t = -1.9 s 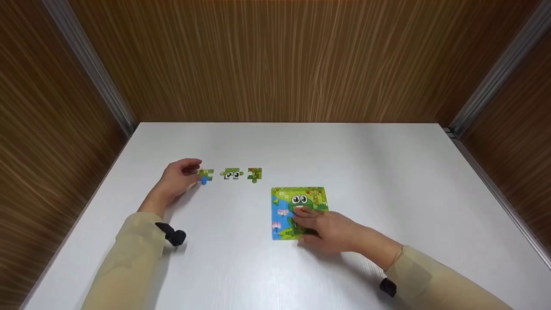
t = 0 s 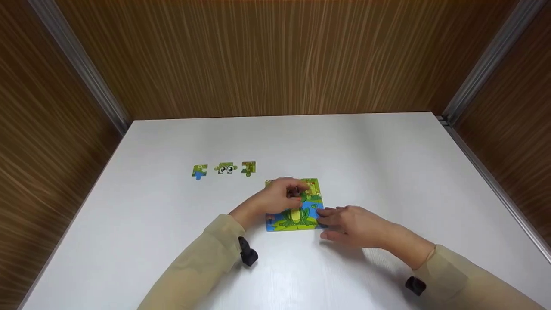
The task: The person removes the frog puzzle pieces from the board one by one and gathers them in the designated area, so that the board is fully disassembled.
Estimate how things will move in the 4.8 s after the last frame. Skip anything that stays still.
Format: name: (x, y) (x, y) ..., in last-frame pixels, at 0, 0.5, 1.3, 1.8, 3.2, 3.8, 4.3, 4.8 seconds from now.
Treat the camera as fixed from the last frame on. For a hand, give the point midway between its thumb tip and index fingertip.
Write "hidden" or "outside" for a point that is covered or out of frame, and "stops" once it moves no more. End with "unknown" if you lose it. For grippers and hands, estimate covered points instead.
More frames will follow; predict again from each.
blue and green pond edge puzzle piece: (311, 204) (311, 204) (311, 204) (311, 204) (311, 203) (311, 202) (311, 198) (304, 189)

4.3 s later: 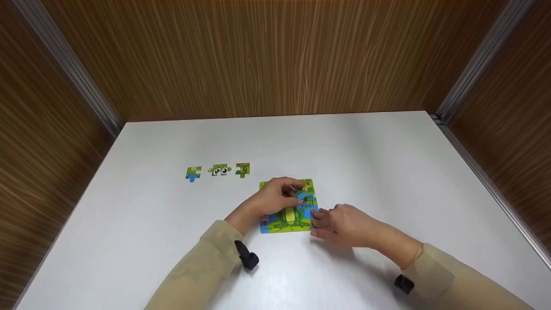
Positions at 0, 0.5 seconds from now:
blue and green pond edge puzzle piece: (306, 199) (299, 190)

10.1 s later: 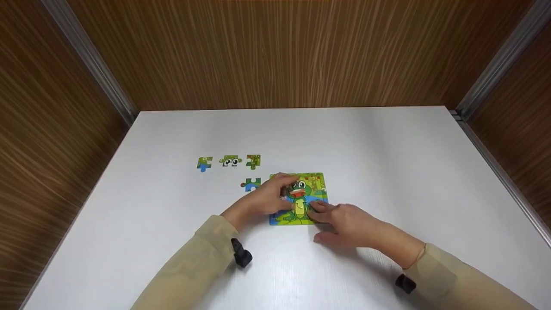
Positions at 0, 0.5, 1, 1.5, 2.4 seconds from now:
frog mouth puzzle piece: (298, 196) (298, 196) (298, 197) (296, 196) (289, 182)
left hand: (303, 188) (303, 191) (304, 195) (302, 191) (295, 179)

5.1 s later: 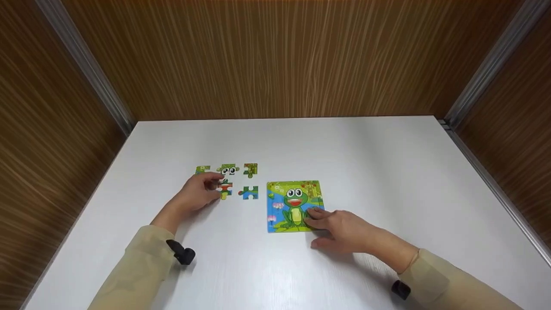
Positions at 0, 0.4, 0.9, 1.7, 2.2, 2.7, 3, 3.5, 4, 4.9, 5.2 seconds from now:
left hand: (228, 184) (251, 179) (286, 195) (290, 204) stops

